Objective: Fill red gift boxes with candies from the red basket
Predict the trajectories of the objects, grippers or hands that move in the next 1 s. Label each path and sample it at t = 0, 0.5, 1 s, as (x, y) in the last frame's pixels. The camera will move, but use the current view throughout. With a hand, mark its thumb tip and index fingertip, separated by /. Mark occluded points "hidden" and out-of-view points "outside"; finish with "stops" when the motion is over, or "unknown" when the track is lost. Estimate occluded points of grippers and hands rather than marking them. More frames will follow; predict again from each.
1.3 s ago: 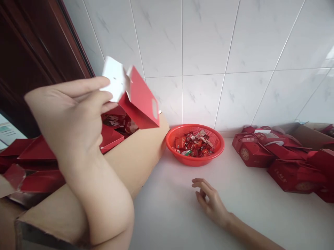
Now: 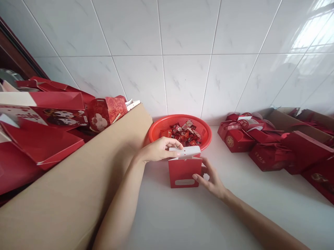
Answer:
left hand: (182, 155)/(183, 152) (182, 162)/(184, 153) (181, 164)/(184, 154)
right hand: (194, 173)/(194, 160) (198, 171)/(193, 162) (208, 163)/(198, 160)

